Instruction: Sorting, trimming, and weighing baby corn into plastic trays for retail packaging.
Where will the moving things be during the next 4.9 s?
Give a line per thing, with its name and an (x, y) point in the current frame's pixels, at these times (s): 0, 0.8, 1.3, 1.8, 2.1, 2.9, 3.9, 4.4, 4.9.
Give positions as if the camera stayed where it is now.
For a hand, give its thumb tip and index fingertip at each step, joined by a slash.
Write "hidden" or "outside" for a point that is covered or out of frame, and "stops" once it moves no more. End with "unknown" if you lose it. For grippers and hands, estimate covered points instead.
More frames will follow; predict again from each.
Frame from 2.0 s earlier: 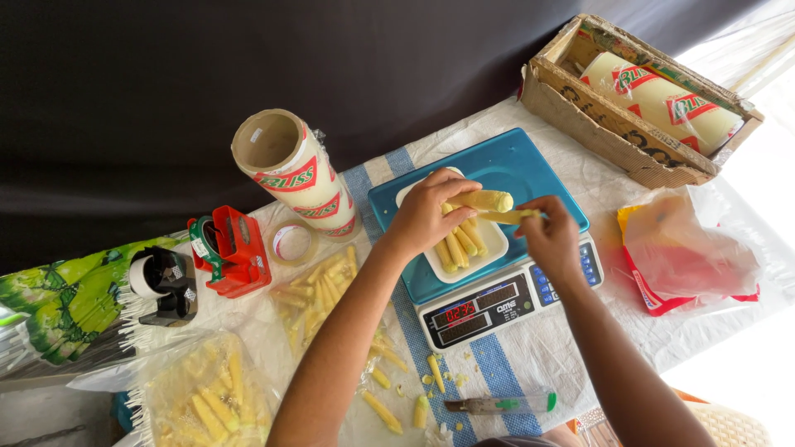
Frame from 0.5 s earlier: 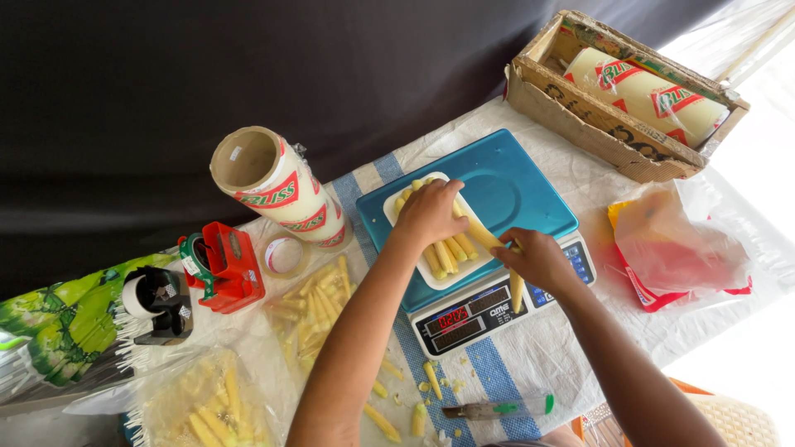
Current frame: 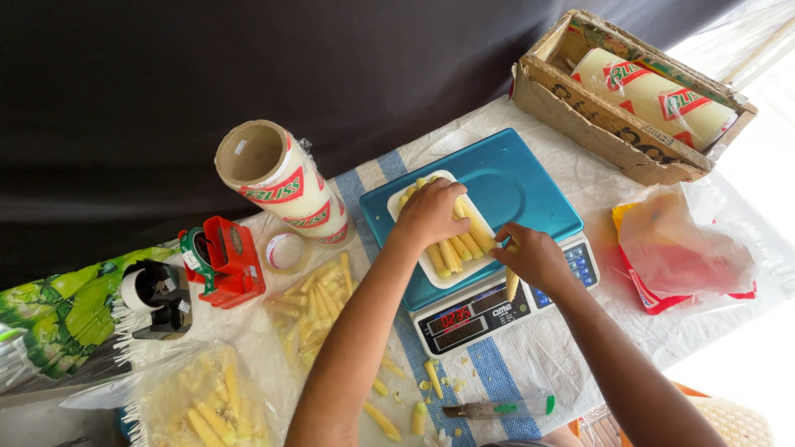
thick baby corn cob: (475, 223) (504, 226) (488, 234) (472, 220) stops
small thin baby corn cob: (512, 274) (552, 243) (547, 248) hidden hidden hidden hidden hidden hidden
left hand: (472, 220)/(465, 194) (492, 246)/(489, 225) (464, 232)/(469, 198) (459, 214)/(465, 193) (459, 218)/(467, 200) (422, 224)/(420, 209) (462, 429)/(461, 431) (440, 376)/(444, 375) (446, 247)/(424, 265)
right hand: (493, 255)/(498, 242) (532, 203)/(530, 204) (513, 261)/(515, 245) (476, 248)/(478, 235) (462, 252)/(474, 229) (554, 228)/(547, 243) (463, 310)/(463, 311) (457, 381)/(478, 396) (451, 429)/(441, 426)

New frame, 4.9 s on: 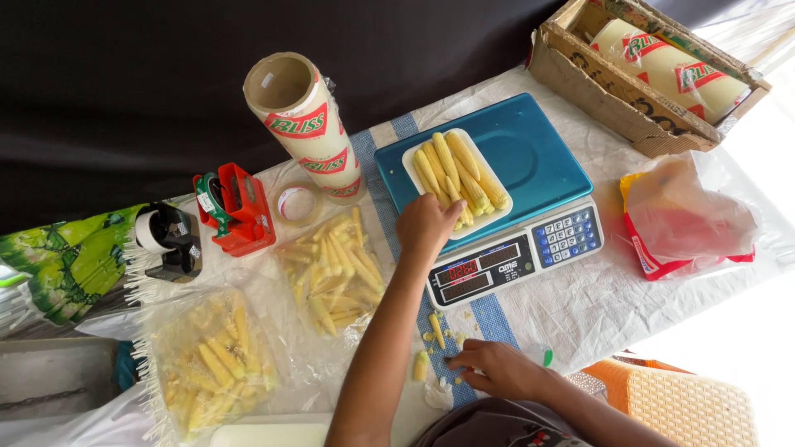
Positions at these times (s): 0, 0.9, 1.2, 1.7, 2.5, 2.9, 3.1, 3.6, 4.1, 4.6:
small thin baby corn cob: hidden hidden hidden hidden (508, 316) (495, 224) (453, 217) (458, 158) hidden hidden
tapered baby corn cob: hidden hidden hidden hidden (370, 169) (441, 230) (411, 211) (367, 202) (347, 245) (336, 392)
left hand: (464, 200)/(441, 218) (451, 137)/(431, 146) (453, 138)/(429, 141) (456, 140)/(436, 142) (361, 153)/(369, 147) (476, 248)/(472, 228) (450, 219)/(444, 206) (395, 197)/(384, 179) (364, 247)/(357, 227) (350, 393)/(327, 372)
right hand: (460, 372)/(449, 371) (466, 357)/(453, 356) (481, 347)/(464, 349) (479, 344)/(464, 345) (512, 306)/(498, 291) (505, 218)/(504, 197) (475, 222)/(472, 212) (453, 171)/(460, 153) (451, 153)/(461, 138) (354, 343)/(352, 348)

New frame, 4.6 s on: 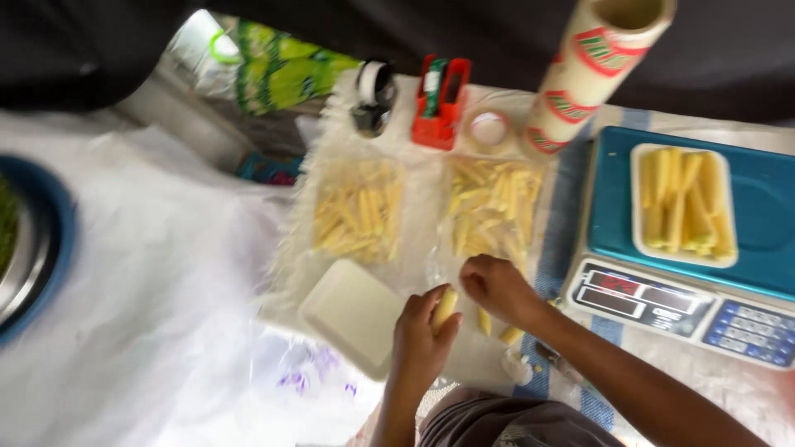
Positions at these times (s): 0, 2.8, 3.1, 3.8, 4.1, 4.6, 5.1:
tapered baby corn cob: (443, 307) (400, 331) stops
long pale baby corn cob: hidden hidden hidden (554, 363) (589, 350) (625, 361) (626, 352)
green-ended baby corn cob: hidden hidden hidden (586, 354) (652, 381) (667, 382) (679, 386)
left hand: (458, 317)/(448, 287) (474, 247)/(443, 232) (486, 262)/(463, 257) (570, 389)/(561, 335) (601, 385)/(586, 354) (623, 369)/(615, 354) (635, 379)/(616, 356)

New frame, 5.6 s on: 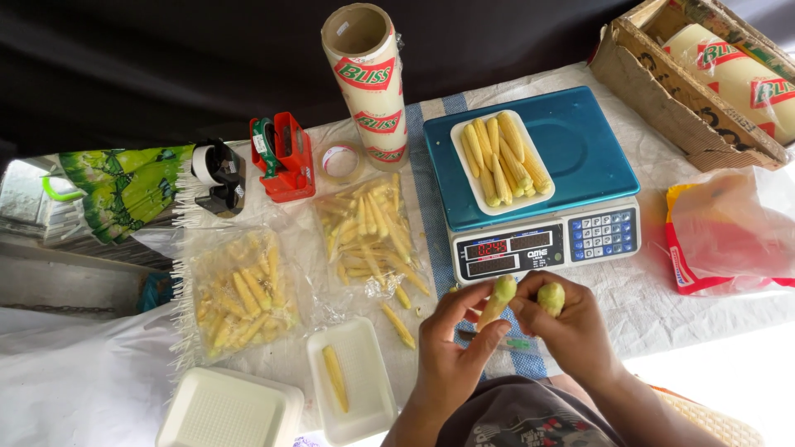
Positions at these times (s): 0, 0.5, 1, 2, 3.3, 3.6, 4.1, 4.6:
long pale baby corn cob: (496, 303) (492, 297) (494, 302) (494, 304) (486, 297) (479, 288) (485, 295) (459, 274)
green-ended baby corn cob: (550, 299) (544, 300) (556, 297) (550, 301) (555, 305) (541, 326) (544, 311) (523, 322)
left hand: (504, 321)/(494, 288) (500, 317)/(485, 293) (503, 322)/(488, 297) (510, 324)/(489, 294) (490, 313)/(484, 289) (486, 308)/(473, 285) (489, 310)/(479, 288) (460, 283)/(443, 247)
right hand: (511, 303)/(517, 311) (503, 302)/(508, 304) (514, 300)/(519, 302) (511, 304)/(514, 308) (513, 304)/(515, 309) (500, 320)/(503, 315) (509, 308)/(513, 315) (502, 331)/(499, 332)

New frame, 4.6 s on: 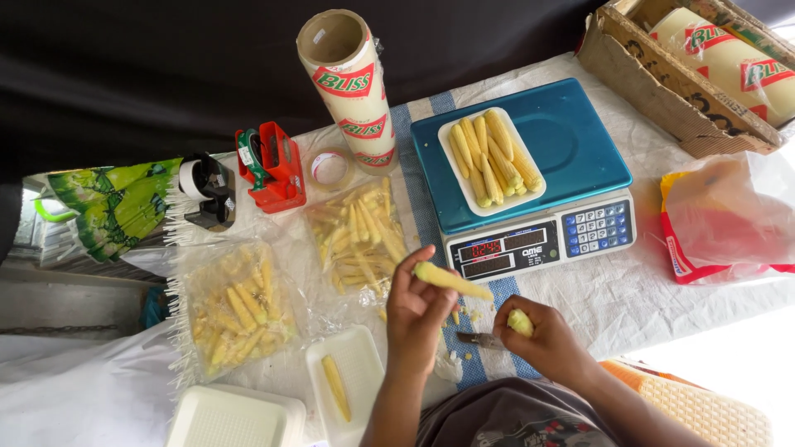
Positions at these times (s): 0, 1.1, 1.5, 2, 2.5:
long pale baby corn cob: (451, 281) (467, 176) (464, 175) (478, 179) (483, 176)
green-ended baby corn cob: (520, 323) (515, 219) (490, 184) (499, 175) (538, 168)
left hand: (453, 290)/(434, 253) (474, 195)/(475, 176) (468, 199)/(470, 179) (482, 200)/(485, 179) (490, 199)/(490, 181)
right hand: (500, 334)/(497, 335) (506, 220)/(510, 213) (480, 198)/(495, 189) (488, 183)/(507, 181) (532, 174)/(536, 178)

